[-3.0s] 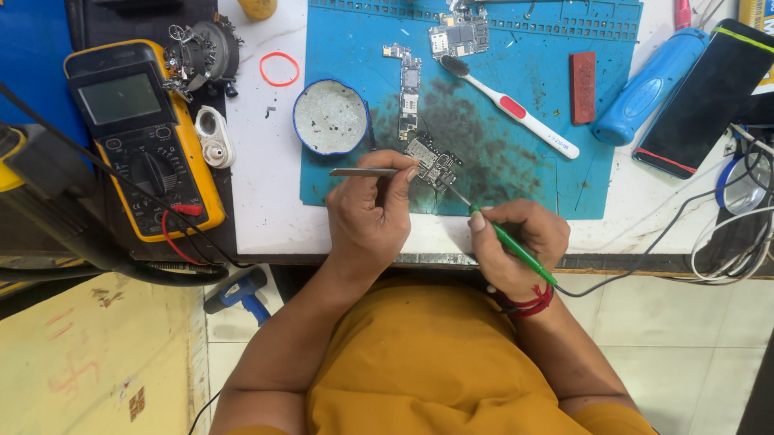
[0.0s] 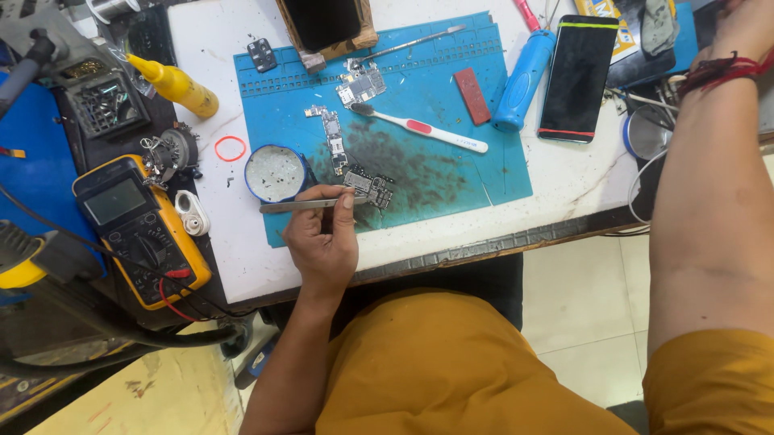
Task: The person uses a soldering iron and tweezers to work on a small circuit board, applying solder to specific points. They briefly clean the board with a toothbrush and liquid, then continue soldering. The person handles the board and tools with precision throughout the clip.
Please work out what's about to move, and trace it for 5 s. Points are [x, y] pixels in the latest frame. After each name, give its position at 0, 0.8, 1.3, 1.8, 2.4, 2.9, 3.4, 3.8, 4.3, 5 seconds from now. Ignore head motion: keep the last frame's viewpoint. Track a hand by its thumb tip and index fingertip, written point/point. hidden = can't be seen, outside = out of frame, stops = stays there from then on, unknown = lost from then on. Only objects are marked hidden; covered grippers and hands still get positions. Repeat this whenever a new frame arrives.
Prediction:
green soldering iron: hidden outside [662, 139] stops
metal tweezers: [308, 204] [298, 218] [384, 168] stops
small dark circuit board: [369, 187] [367, 194] [362, 199] [357, 204] [357, 204] [357, 204] [357, 204] [357, 204] [357, 204] [386, 247]
white and red toothbrush: [417, 127] [417, 127] [423, 143] [497, 77] [481, 178] [479, 199] [474, 211] [477, 214] [425, 214] [425, 263]
yellow squeeze bottle: [179, 87] [179, 87] [179, 87] [179, 87] [258, 109] [356, 171] [345, 169] [341, 170] [189, 88] [201, 90]
left hand: [347, 196]/[340, 190] [351, 201]/[343, 197] [398, 143]/[392, 105] [248, 154]/[171, 135] [291, 118]/[254, 95] [361, 190]/[350, 150] [329, 166]/[332, 140] [319, 166]/[324, 141] [222, 83]/[164, 66] [381, 259]/[381, 233]

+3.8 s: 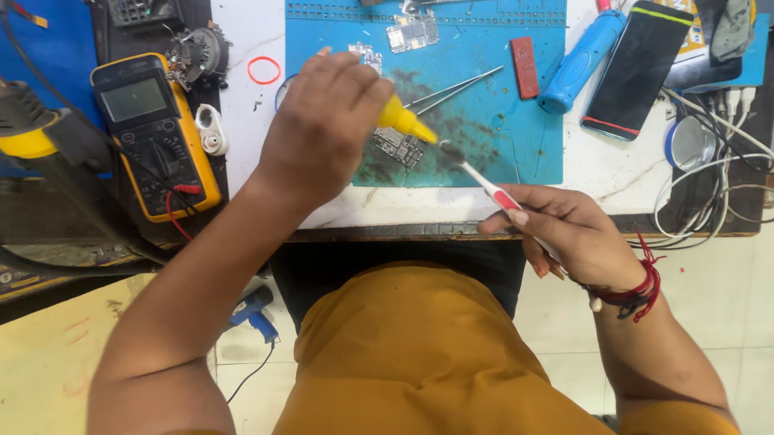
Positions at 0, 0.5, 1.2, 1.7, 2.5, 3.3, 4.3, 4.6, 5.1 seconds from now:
small dark circuit board: [398, 146] [398, 146] [403, 215] [405, 207] [397, 130] [391, 128] [398, 109] stops
white and red toothbrush: [502, 198] [449, 193] [433, 246] [440, 245] [431, 175] [484, 174] [421, 127] [417, 130] [419, 142]
yellow squeeze bottle: [389, 111] outside outside stops
left hand: [362, 108]/[374, 80] [272, 4]/outside [392, 230]/[397, 203] [391, 222]/[398, 197] [382, 160]/[389, 124] [381, 151]/[381, 119] [400, 147]/[394, 124] stops
right hand: [520, 212]/[493, 194] [460, 215]/[450, 186] [444, 269]/[432, 242] [452, 265]/[434, 231] [449, 203]/[432, 171] [489, 194]/[479, 170] [442, 169]/[421, 128] [439, 175]/[414, 130] [439, 178]/[415, 134]

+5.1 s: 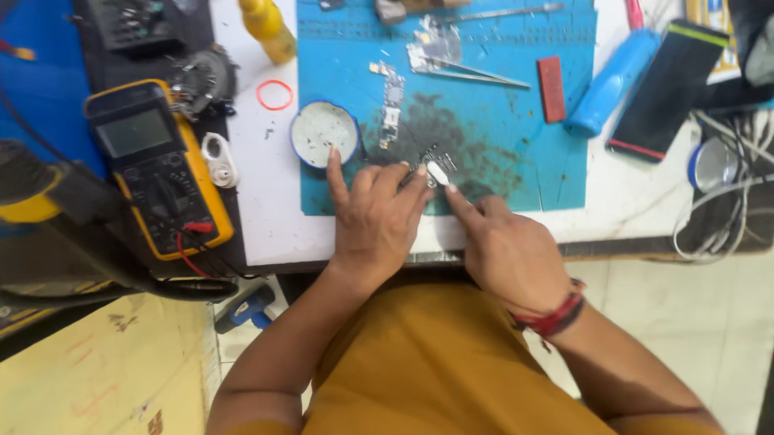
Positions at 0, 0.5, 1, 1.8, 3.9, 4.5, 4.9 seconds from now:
small dark circuit board: [432, 167] [433, 175] [431, 171] [428, 171] [449, 171] [448, 172] [443, 176]
white and red toothbrush: [453, 191] [455, 198] [458, 196] [464, 190] [534, 139] stops
left hand: [428, 192]/[425, 169] [429, 196]/[428, 173] [428, 192]/[426, 167] [428, 193]/[427, 171] [440, 194]/[437, 155] [434, 190]/[436, 157] [427, 193]/[430, 157]
right hand: [473, 229]/[448, 180] [476, 237]/[449, 185] [479, 230]/[452, 186] [479, 201]/[470, 179] outside [695, 125]/[728, 114] [721, 112]/[743, 109]

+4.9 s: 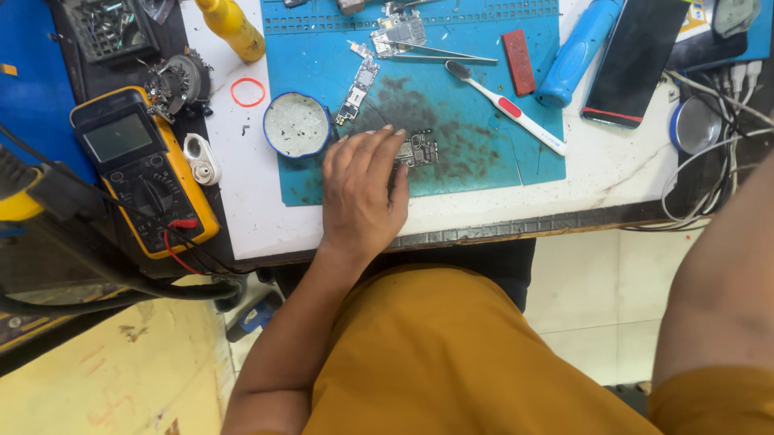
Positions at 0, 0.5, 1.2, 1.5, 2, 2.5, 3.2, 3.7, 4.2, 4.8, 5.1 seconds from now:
green soldering iron: hidden [579, 162] [515, 187] [515, 184] [516, 185] [506, 185] stops
small dark circuit board: [415, 150] [415, 143] [409, 145] [418, 149] [414, 134] stops
left hand: [402, 168]/[400, 131] [411, 165]/[404, 133] [400, 165]/[406, 152] [427, 170]/[406, 128] [408, 172]/[408, 143] [415, 190]/[407, 171] stops
right hand: [697, 58]/[721, 52] [565, 149]/[574, 153] [492, 173]/[502, 166] [491, 167]/[502, 157] [491, 170]/[496, 162] [478, 167]/[487, 170] stops

